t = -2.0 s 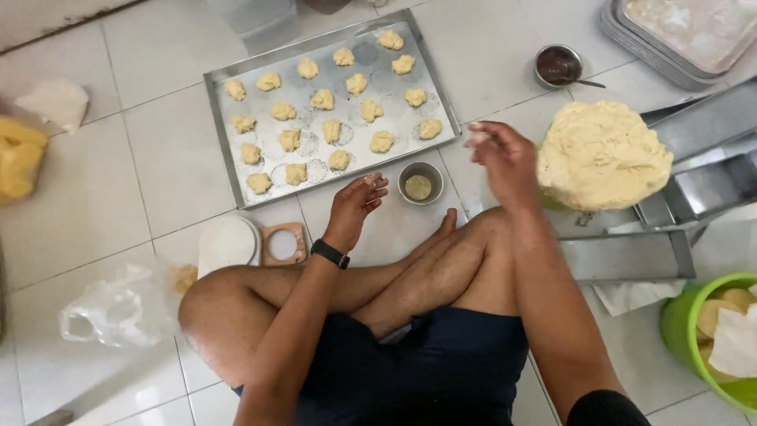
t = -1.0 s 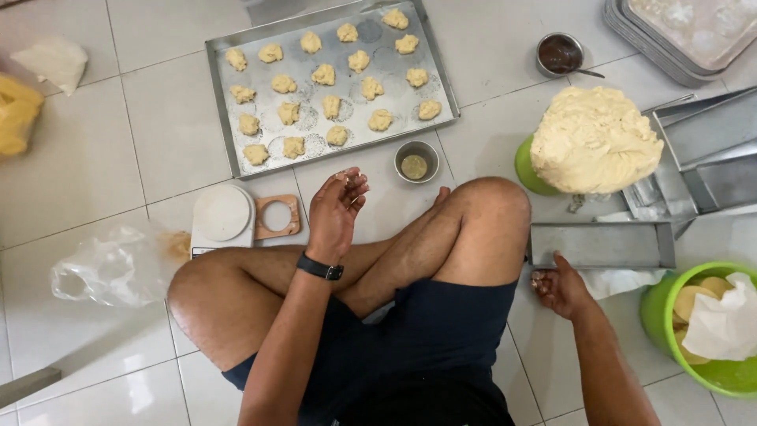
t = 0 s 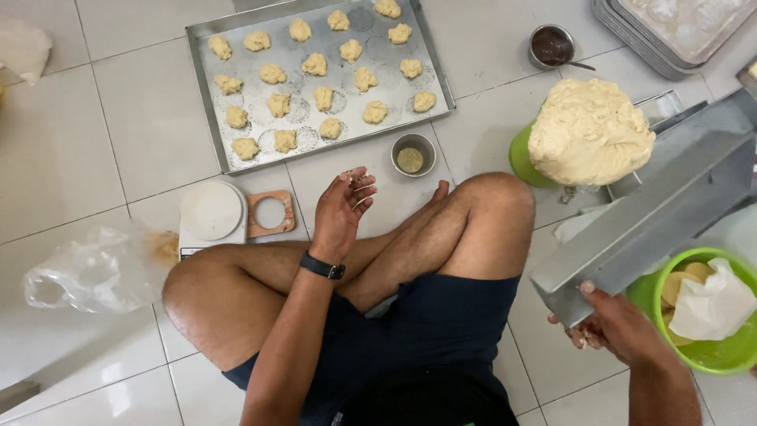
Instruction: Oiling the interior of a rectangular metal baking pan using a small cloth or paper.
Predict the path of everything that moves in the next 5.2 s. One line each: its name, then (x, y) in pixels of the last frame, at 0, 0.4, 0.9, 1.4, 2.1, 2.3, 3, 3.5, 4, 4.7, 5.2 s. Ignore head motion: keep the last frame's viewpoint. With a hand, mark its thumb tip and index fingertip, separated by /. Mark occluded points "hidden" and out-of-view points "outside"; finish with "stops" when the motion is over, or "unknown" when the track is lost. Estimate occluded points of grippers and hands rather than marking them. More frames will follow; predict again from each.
rectangular metal loaf pan: (645, 222) (390, 210) (246, 218) (270, 205) (313, 177) (315, 178) (302, 189) (284, 204) (280, 191) (257, 185) (268, 187)
white paper tissue: (582, 225) (582, 225) (582, 225) (582, 225) (582, 225) (565, 239) (471, 228) (307, 140) (320, 228) (314, 224) (304, 228)
left hand: (343, 177)/(362, 170) (308, 186)/(360, 154) (271, 226)/(331, 181) (277, 226)/(331, 179) (306, 220)/(340, 173) (308, 217)/(340, 172) (329, 222)/(352, 175) (349, 229)/(328, 181) (333, 220)/(313, 182) (308, 208)/(282, 187) (324, 207)/(300, 182)
right hand: (587, 283)/(572, 278) (443, 256)/(491, 294) (369, 261)/(423, 282) (433, 203)/(416, 198) (588, 248)/(595, 230) (559, 281)/(566, 253) (522, 225)/(518, 228) (313, 183)/(301, 162) (340, 250)/(332, 250) (356, 243)/(346, 235) (336, 244)/(329, 239)

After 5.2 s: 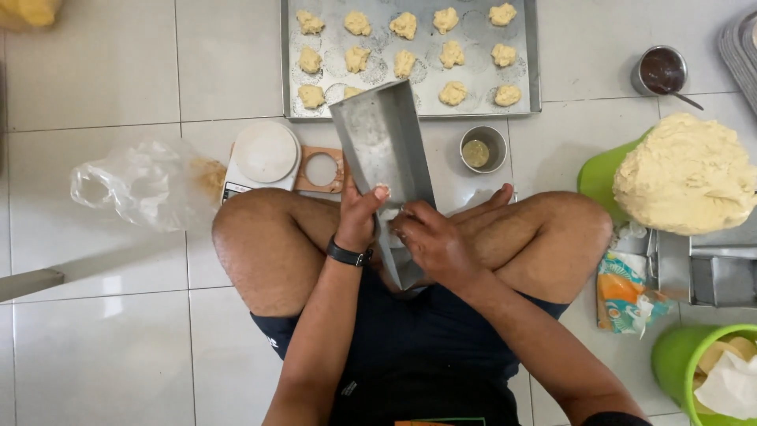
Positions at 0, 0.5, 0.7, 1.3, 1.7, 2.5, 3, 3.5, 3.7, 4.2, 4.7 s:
rectangular metal loaf pan: (387, 180) (414, 211) (411, 209) (371, 178) (401, 203) (358, 175) (341, 159) (346, 158) (369, 168) (414, 207) (410, 201)
white paper tissue: (392, 222) (409, 137) (403, 150) (390, 237) (386, 166) (412, 229) (453, 212) (408, 238) (402, 233) (421, 166) (418, 192)
left hand: (388, 185)/(366, 150) (416, 225)/(376, 147) (413, 224)/(370, 148) (378, 192)/(339, 148) (407, 221)/(374, 159) (361, 190)/(322, 154) (368, 204)/(324, 166) (362, 205)/(316, 163) (392, 213)/(342, 158) (431, 254)/(394, 164) (428, 249)/(377, 158)
right hand: (396, 231)/(389, 223) (402, 149)/(393, 129) (422, 156)/(412, 134) (396, 248)/(387, 243) (393, 179)/(382, 170) (416, 232)/(417, 236) (457, 221)/(460, 209) (406, 252)/(413, 253) (397, 257)/(397, 254) (417, 169)/(411, 163) (420, 215)/(410, 204)

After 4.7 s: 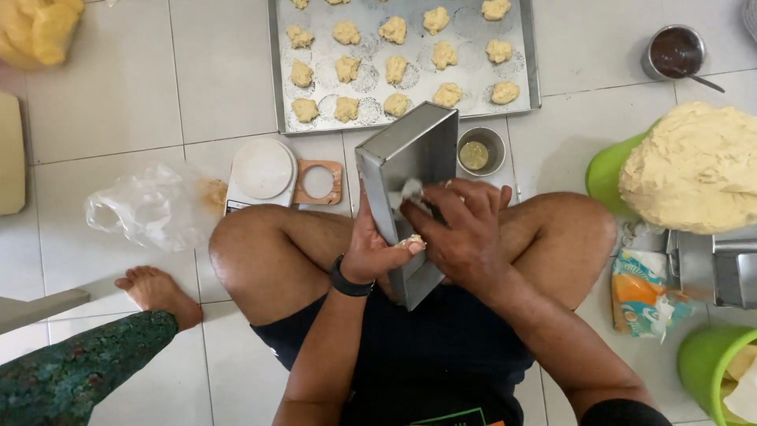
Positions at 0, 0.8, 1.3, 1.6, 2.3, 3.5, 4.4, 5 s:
rectangular metal loaf pan: (408, 204) (435, 216) (367, 173) (364, 169) (339, 157) (342, 158) (357, 169) (395, 180)
white paper tissue: (408, 194) (403, 232) (400, 255) (411, 234) (464, 192) (535, 148) stops
left hand: (428, 251)/(374, 163) (440, 262)/(398, 164) (382, 211)/(327, 150) (393, 211)/(334, 157) (354, 183)/(312, 155) (333, 173)/(306, 151) (337, 179)/(321, 154) (356, 174)/(370, 141)
right hand: (411, 217)/(403, 206) (421, 181)/(417, 183) (404, 267)/(399, 264) (411, 238)/(404, 231) (467, 194)/(469, 179) (562, 130)/(570, 128) (485, 162)/(481, 157) (440, 156)/(412, 157)

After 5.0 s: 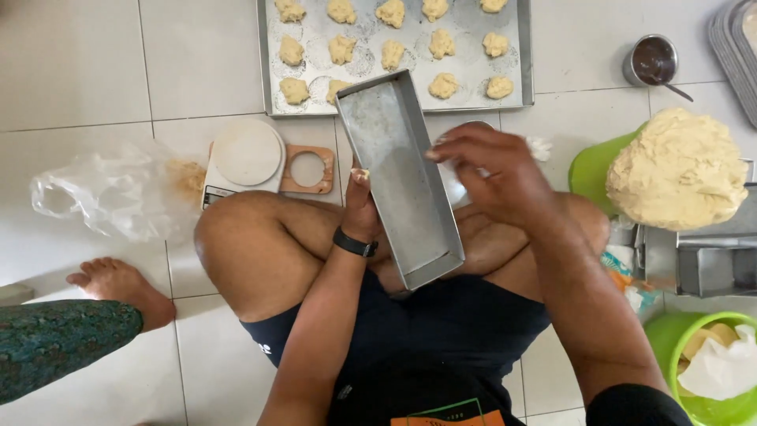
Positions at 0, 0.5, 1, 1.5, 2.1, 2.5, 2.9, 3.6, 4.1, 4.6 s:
rectangular metal loaf pan: (399, 178) (407, 191) (407, 190) (418, 207) (413, 199) (417, 207) (412, 201) (383, 176) (387, 179) (414, 186)
left hand: (358, 169)/(371, 133) (391, 187)/(387, 143) (390, 193)/(385, 159) (398, 206)/(393, 155) (395, 199)/(394, 154) (397, 204)/(396, 159) (397, 199)/(393, 156) (366, 177)/(358, 144) (348, 177)/(350, 151) (383, 168)/(399, 154)
right hand: (459, 157)/(433, 157) (406, 205)/(390, 191) (403, 214)/(383, 190) (397, 195)/(384, 158) (406, 205)/(406, 163) (399, 206)/(385, 162) (420, 198)/(410, 180) (470, 152)/(467, 148) (472, 163)/(469, 161) (506, 162)/(489, 153)

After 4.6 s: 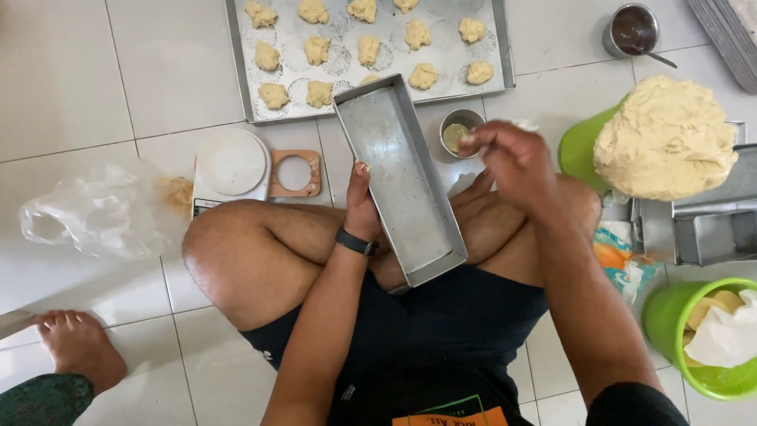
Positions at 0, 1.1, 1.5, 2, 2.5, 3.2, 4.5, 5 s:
rectangular metal loaf pan: (399, 180) (401, 187) (377, 170) (391, 185) (391, 182) (392, 185) (353, 164) (346, 160)
left hand: (366, 165)/(381, 149) (375, 182)/(381, 150) (340, 174)/(351, 167) (348, 161)/(370, 160) (350, 158)/(363, 148) (354, 157)/(368, 151) (318, 169)/(334, 159) (316, 181)/(318, 155)
right hand: (487, 148)/(469, 141) (397, 202)/(387, 161) (410, 269)/(403, 246) (400, 299)/(392, 219) (420, 327)/(414, 258) (429, 309)/(401, 233) (402, 316)/(397, 226) (396, 311)/(396, 223)

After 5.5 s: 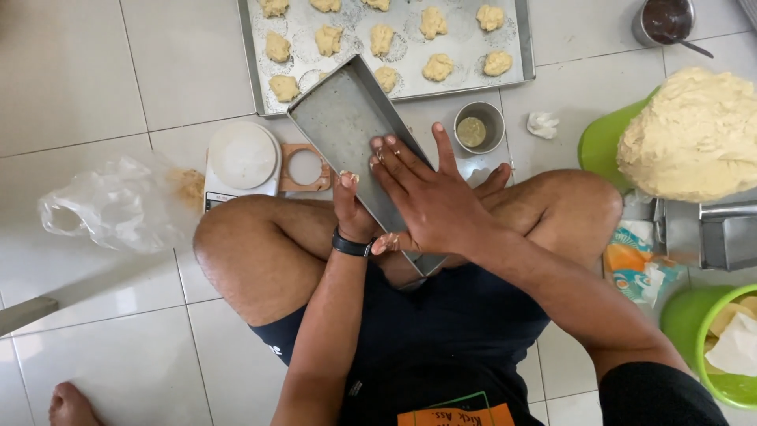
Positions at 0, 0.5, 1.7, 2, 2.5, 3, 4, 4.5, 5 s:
rectangular metal loaf pan: (370, 162) (370, 158) (382, 175) (370, 163) (365, 158) (366, 152) (597, 10) (579, 23) (581, 21)
left hand: (346, 179)/(348, 147) (349, 177)/(350, 148) (342, 178)/(359, 166) (323, 161)/(352, 152) (320, 169)/(334, 143) (315, 170)/(330, 174) (338, 158)/(350, 98) (341, 155)/(355, 99) (368, 143)/(379, 114)
right hand: (369, 252)/(375, 159) (378, 257)/(394, 168) (366, 232)/(381, 136) (396, 307)/(389, 230) (441, 248)/(436, 222) (447, 210)/(475, 229) (604, 67)/(595, 78) (589, 82)/(594, 90) (570, 58)/(578, 59)

